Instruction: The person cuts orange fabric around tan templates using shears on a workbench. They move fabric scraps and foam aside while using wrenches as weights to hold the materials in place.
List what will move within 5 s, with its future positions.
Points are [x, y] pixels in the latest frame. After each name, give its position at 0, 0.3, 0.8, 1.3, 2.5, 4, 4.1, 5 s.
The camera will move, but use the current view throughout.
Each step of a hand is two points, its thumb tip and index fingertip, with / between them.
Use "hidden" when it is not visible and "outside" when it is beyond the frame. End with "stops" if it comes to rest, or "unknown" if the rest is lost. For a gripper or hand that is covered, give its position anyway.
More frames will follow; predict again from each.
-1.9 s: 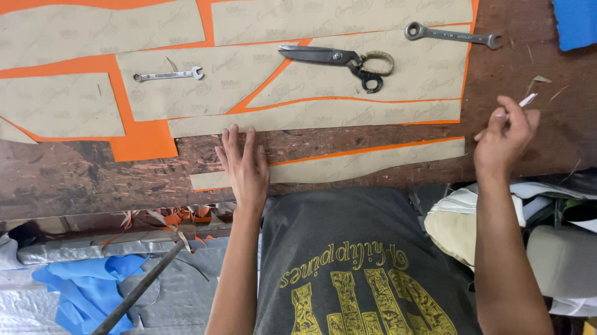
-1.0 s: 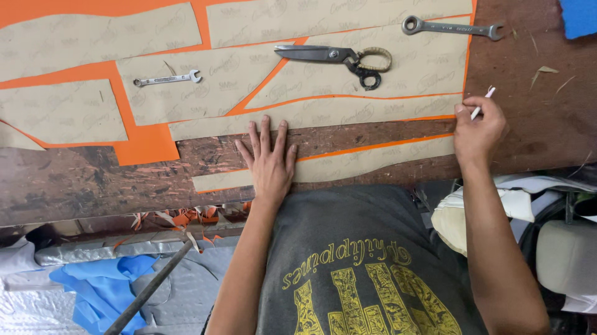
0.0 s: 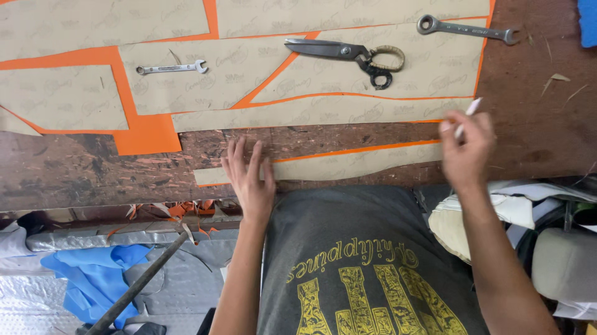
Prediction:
white marking pencil: [467, 118] [385, 137] [461, 121] [460, 121] [305, 167] [355, 112] [370, 104] [390, 147]
orange fabric strip with tan backing: [336, 167] [331, 167] [335, 161] [327, 143] [279, 145] [279, 138] [279, 136] [292, 164]
orange fabric strip with tan backing: [340, 152] [340, 152] [340, 152] [340, 152] [281, 165] [254, 191] [258, 203] [258, 203]
left hand: [268, 160]/[260, 141] [253, 176]/[243, 164] [243, 175]/[242, 165] [226, 150]/[229, 147] [313, 168]/[261, 168] [298, 164]/[253, 162] [269, 167]/[237, 163] [212, 183]/[211, 175]
right hand: [444, 126]/[446, 117] [383, 154]/[376, 143] [439, 155]/[445, 136] [445, 147]/[453, 141] [314, 166]/[304, 163] [365, 126]/[349, 122] [373, 131]/[364, 115] [403, 158]/[396, 158]

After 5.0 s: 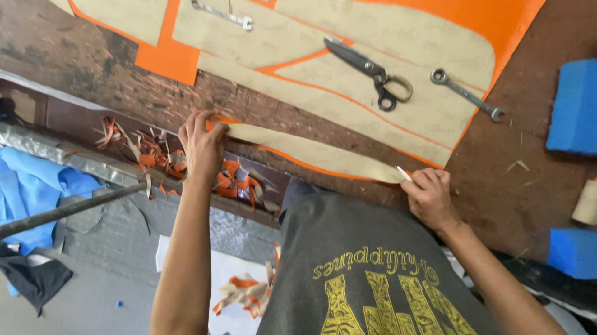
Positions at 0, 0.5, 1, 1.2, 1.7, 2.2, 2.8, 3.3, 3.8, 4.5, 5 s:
white marking pencil: [404, 174] [400, 154] [383, 180] [373, 178] [391, 73] outside outside outside outside [379, 61] [362, 10]
orange fabric strip with tan backing: [308, 152] [307, 156] [325, 178] [314, 166] outside outside stops
orange fabric strip with tan backing: [306, 166] [306, 166] [298, 170] [290, 154] [356, 10] outside stops
left hand: [221, 135]/[224, 127] [250, 151]/[246, 124] [266, 167]/[272, 154] [247, 164]/[259, 149] outside outside outside outside outside outside outside
right hand: [410, 189]/[406, 186] [382, 179]/[386, 161] [374, 200]/[374, 182] [361, 194]/[370, 173] [468, 33]/[468, 38] outside outside outside outside [351, 64]/[356, 62] [340, 18]/[335, 13]

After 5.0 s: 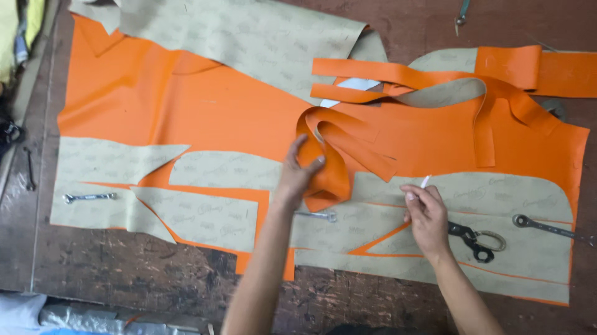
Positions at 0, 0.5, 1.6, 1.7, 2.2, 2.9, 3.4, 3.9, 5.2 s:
white marking pencil: [423, 185] [366, 189] [304, 158] [305, 151] [318, 159] [416, 281] [435, 283] [440, 279] outside
orange fabric strip with tan backing: [334, 172] [327, 186] [327, 186] [327, 186] [327, 186] [327, 186] [372, 169] [315, 97] [320, 110]
orange fabric strip with tan backing: [322, 116] [314, 137] [302, 129] [303, 129] [305, 131] [303, 100] [293, 108] stops
large orange fabric sheet: [275, 130] [275, 130] [275, 130] [275, 130] [275, 130] [275, 130] [275, 130] [275, 130] [303, 130]
left hand: [322, 159]/[305, 133] [303, 155]/[293, 126] [312, 176]/[294, 135] [312, 177]/[294, 136] [312, 178]/[295, 136] [300, 123]/[274, 89] [355, 149]/[355, 113] [295, 98]/[283, 71] [250, 282]/[239, 275]
right hand: [409, 193]/[401, 188] [367, 197]/[365, 178] [313, 160]/[303, 156] [314, 156]/[304, 152] [324, 160]/[319, 158] [406, 282]/[404, 284] [429, 284]/[423, 286] [449, 281]/[438, 273] [574, 285]/[584, 286]

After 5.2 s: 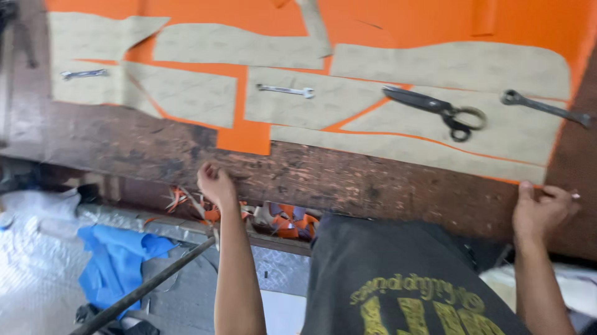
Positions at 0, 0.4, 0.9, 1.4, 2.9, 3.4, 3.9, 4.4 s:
white marking pencil: [573, 196] hidden hidden hidden hidden hidden hidden [336, 163]
large orange fabric sheet: [280, 20] [285, 32] [282, 42] [284, 45] [283, 43] [299, 47] [299, 43] [291, 39]
left hand: [223, 170]/[214, 164] [233, 147]/[224, 148] [229, 153]/[227, 157] [227, 153]/[224, 158] [102, 141]/[95, 139] [99, 122]/[89, 121] [95, 127]/[91, 128] [101, 70]/[94, 60]
right hand: [529, 195]/[539, 196] [522, 191]/[524, 196] [536, 196]/[536, 200] [545, 196]/[541, 201] unknown

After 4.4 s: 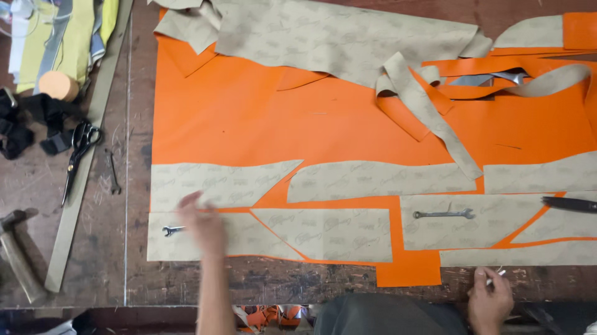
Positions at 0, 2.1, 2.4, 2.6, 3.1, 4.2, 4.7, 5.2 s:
white marking pencil: [495, 276] hidden hidden hidden [456, 280] outside outside outside
large orange fabric sheet: [392, 144] [330, 143] [316, 153] stops
long narrow tan template: [550, 254] [550, 254] [550, 254] [550, 254] [550, 254] [550, 254] [513, 271] [505, 272]
left hand: [209, 206]/[202, 197] outside [334, 52]/[337, 31] [318, 116]/[320, 100] [320, 254]/[326, 239] [503, 280]/[507, 267] [492, 292]/[490, 278] [496, 294]/[483, 281]

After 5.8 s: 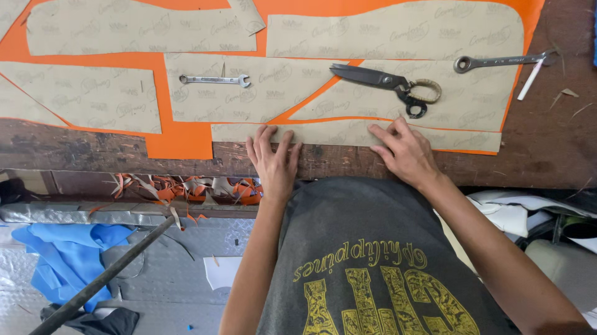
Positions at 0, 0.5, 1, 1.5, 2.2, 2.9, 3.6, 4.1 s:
left hand: [298, 145]/[289, 134] [288, 143]/[280, 133] [243, 145]/[229, 138] [243, 145]/[229, 136] [245, 148]/[232, 133] [350, 147]/[356, 128] [346, 150]/[353, 127] [274, 149]/[272, 133]
right hand: [372, 149]/[370, 129] [372, 151]/[370, 130] [372, 149]/[368, 127] [372, 148]/[368, 125] [484, 146]/[492, 134] [505, 141]/[514, 135] [453, 140]/[456, 124] [404, 146]/[399, 126]

